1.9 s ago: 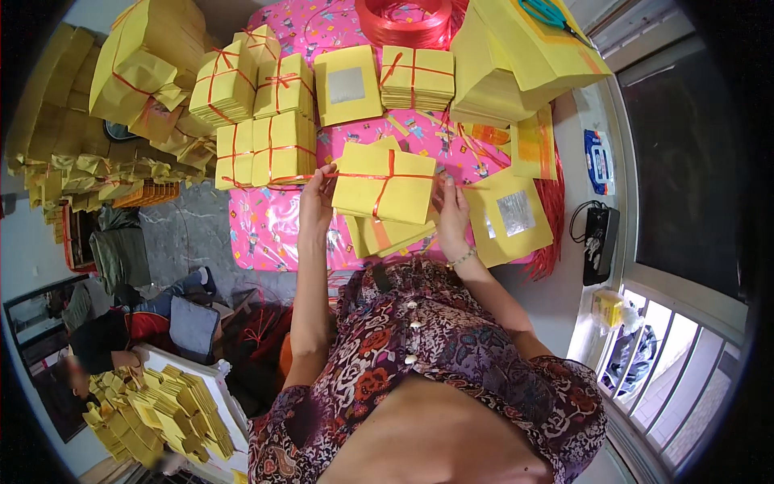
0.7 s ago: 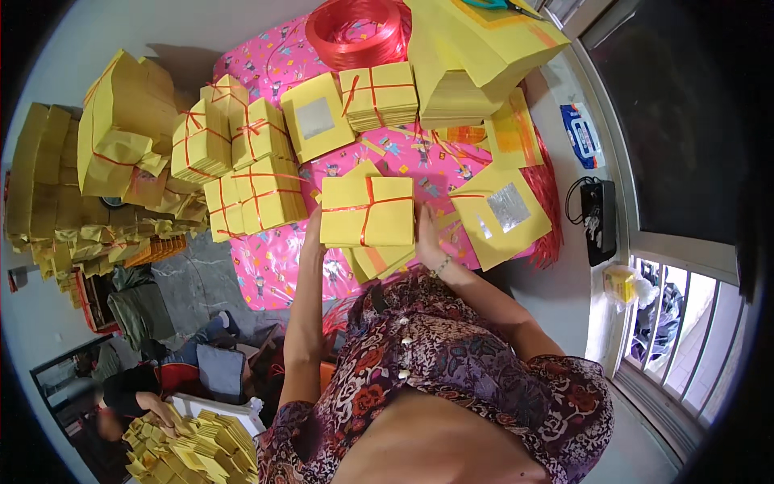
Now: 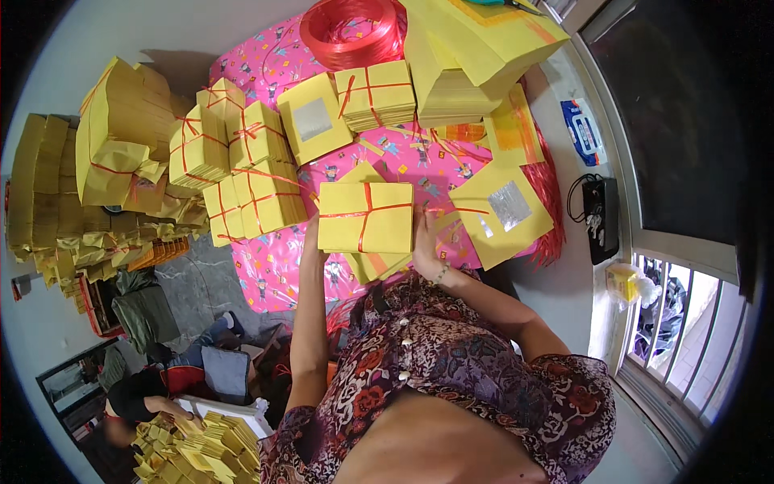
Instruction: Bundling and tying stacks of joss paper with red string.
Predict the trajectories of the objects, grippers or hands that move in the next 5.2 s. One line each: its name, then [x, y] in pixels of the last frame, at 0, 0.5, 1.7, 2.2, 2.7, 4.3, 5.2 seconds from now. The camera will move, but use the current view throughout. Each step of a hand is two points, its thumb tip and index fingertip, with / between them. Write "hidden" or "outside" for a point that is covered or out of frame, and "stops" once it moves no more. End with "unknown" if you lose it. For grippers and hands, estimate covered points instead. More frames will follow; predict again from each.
left hand: [326, 209]/[336, 203] [326, 210]/[336, 206] [256, 202]/[268, 193] [277, 209]/[286, 204] [305, 211]/[315, 211] [306, 219]/[315, 203] [308, 212]/[312, 195]
right hand: [420, 208]/[410, 208] [420, 212]/[408, 213] [458, 214]/[449, 214] [450, 213]/[442, 218] [438, 212]/[435, 216] [410, 199]/[407, 188] [404, 192]/[400, 191]

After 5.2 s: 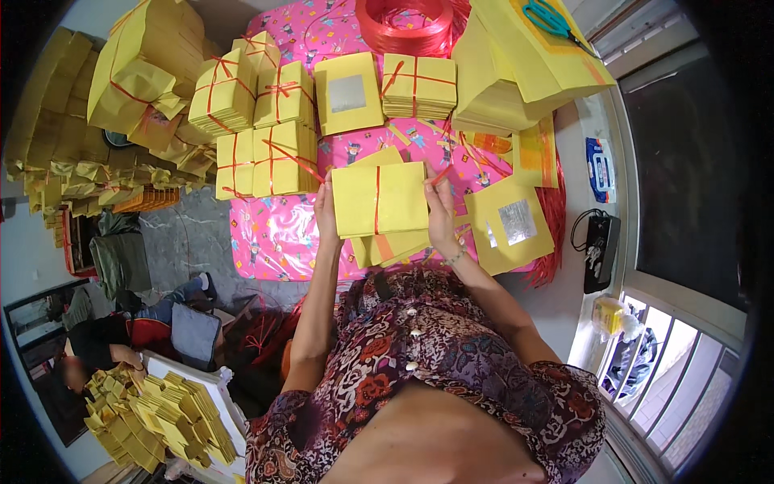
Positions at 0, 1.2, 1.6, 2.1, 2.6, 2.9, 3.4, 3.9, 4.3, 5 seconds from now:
left hand: [327, 182]/[333, 167] [404, 207]/[410, 195] [405, 205]/[415, 194] [395, 196]/[393, 199] [396, 192]/[392, 194] [392, 196]/[395, 191] [390, 198]/[398, 194] [403, 202]/[407, 200] [404, 193]/[410, 193] [417, 196]/[421, 189]
right hand: [428, 184]/[425, 182] [422, 202]/[419, 195] [414, 198]/[424, 185] [404, 194]/[407, 190] [405, 196]/[406, 194] [411, 197]/[413, 195] [408, 195]/[409, 193] [424, 196]/[428, 199] [427, 191]/[431, 192] [421, 197]/[422, 189]

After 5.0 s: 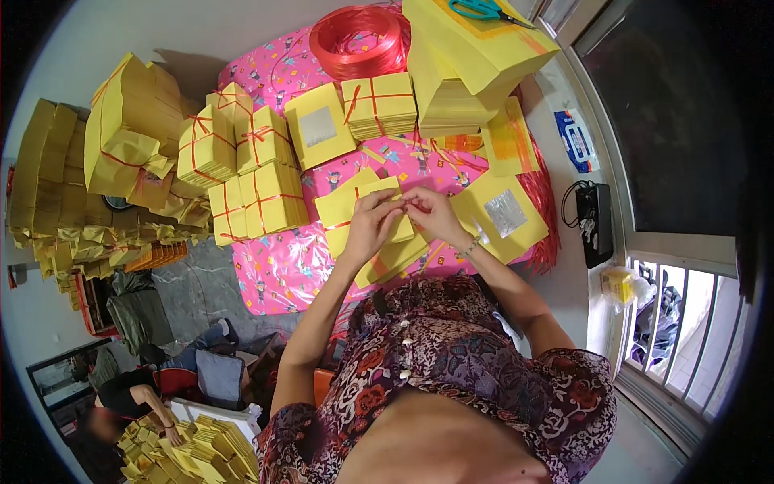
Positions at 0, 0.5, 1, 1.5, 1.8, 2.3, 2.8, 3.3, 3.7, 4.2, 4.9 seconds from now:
left hand: [396, 211]/[399, 204] [389, 195]/[387, 181] [372, 204]/[373, 199] [383, 195]/[384, 185] [393, 218]/[392, 204] [382, 221]/[386, 217] [380, 210]/[375, 209] [380, 205]/[379, 203] [382, 207]/[381, 205] [381, 208]/[382, 208] [380, 215]/[379, 211]
right hand: [403, 211]/[403, 203] [399, 215]/[404, 207] [389, 219]/[390, 210] [392, 216]/[395, 210] [391, 213]/[394, 208] [410, 206]/[413, 205] [397, 199]/[407, 198] [391, 216]/[397, 217] [393, 213]/[398, 211] [391, 212]/[401, 209] [408, 205]/[415, 211]

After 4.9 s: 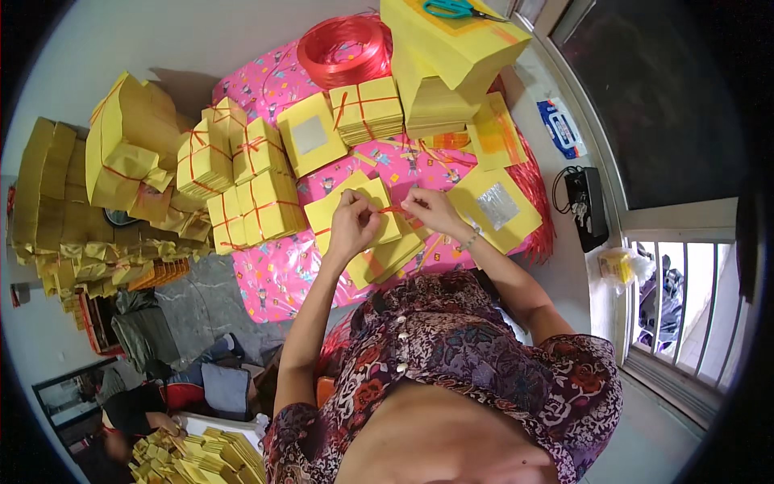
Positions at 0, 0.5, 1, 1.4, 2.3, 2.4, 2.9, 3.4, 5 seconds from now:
left hand: [376, 216]/[374, 212] [374, 222]/[369, 218] [322, 233]/[307, 221] [379, 222]/[377, 212] [299, 229]/[314, 214] [303, 221]/[315, 213] [329, 208]/[317, 212] [328, 199]/[323, 201] [350, 220]/[339, 212]
right hand: [403, 205]/[410, 210] [408, 201]/[413, 206] [408, 217]/[409, 215] [401, 210]/[404, 211] [383, 239]/[390, 198] [383, 224]/[394, 191] [386, 197]/[409, 196] [382, 186]/[393, 176] [407, 190]/[397, 198]

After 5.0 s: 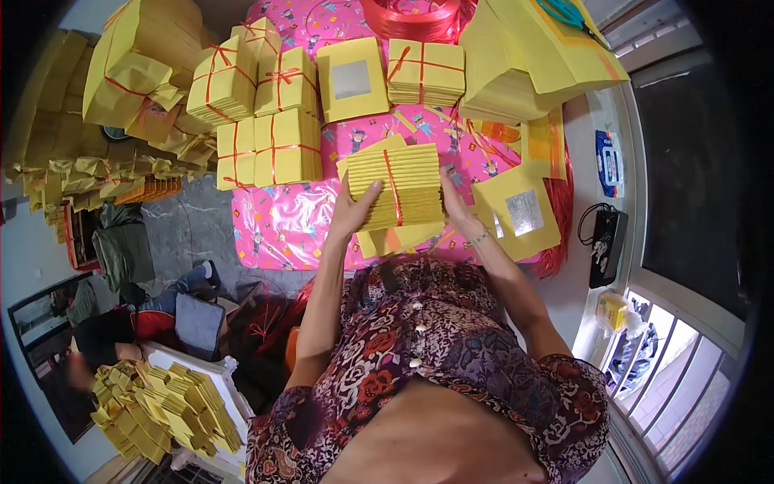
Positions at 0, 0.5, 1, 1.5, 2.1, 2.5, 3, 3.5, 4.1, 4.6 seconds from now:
left hand: [378, 183]/[364, 169] [321, 171]/[346, 161] [366, 184]/[355, 172] [379, 201]/[344, 177] [361, 186]/[345, 174] [367, 184]/[350, 172] [356, 160]/[352, 162] [356, 162]/[353, 157] [354, 158]/[341, 153] [356, 168]/[344, 157]
right hand: [444, 168]/[427, 172] [456, 153]/[431, 143] [423, 184]/[427, 158] [431, 211]/[445, 167] [432, 177]/[443, 152] [425, 167]/[428, 144] [421, 162]/[430, 146] [427, 152]/[434, 141] [435, 147]/[436, 134] [432, 152]/[429, 146]

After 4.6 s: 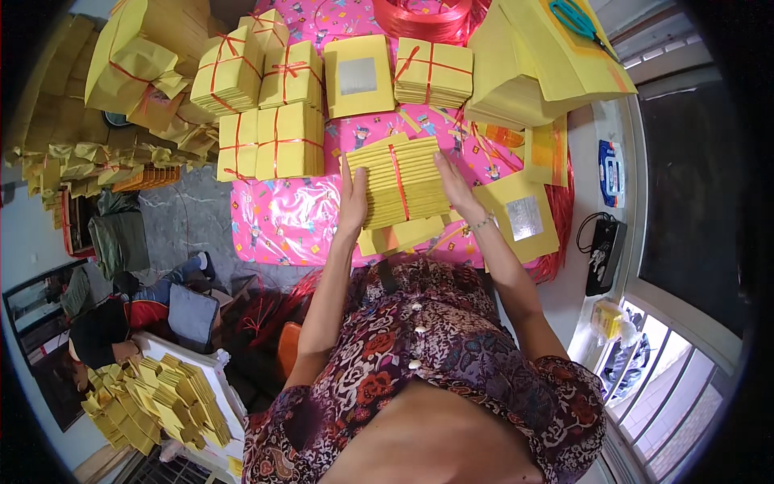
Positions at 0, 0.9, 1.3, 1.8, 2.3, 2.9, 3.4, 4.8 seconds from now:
yellow joss paper bundle tied with red string: [398, 183] [341, 160] [294, 134] [291, 50] [273, 51] [278, 62] stops
stack of yellow joss paper sheets with silver foil: [400, 236] [400, 236] [400, 236] [400, 236] [400, 236] [390, 197] stops
left hand: [359, 166]/[347, 155] [307, 186]/[329, 167] [268, 161]/[304, 128] [259, 75]/[285, 57] [248, 80]/[292, 79] [372, 226]/[354, 209] [389, 243]/[373, 229] [397, 247]/[393, 226]
right hand: [436, 154]/[433, 147] [406, 164]/[396, 115] [342, 124]/[337, 70] [438, 171]/[439, 150] [443, 203]/[444, 184] [443, 213]/[444, 198] [443, 219]/[441, 205] [433, 233]/[430, 216]

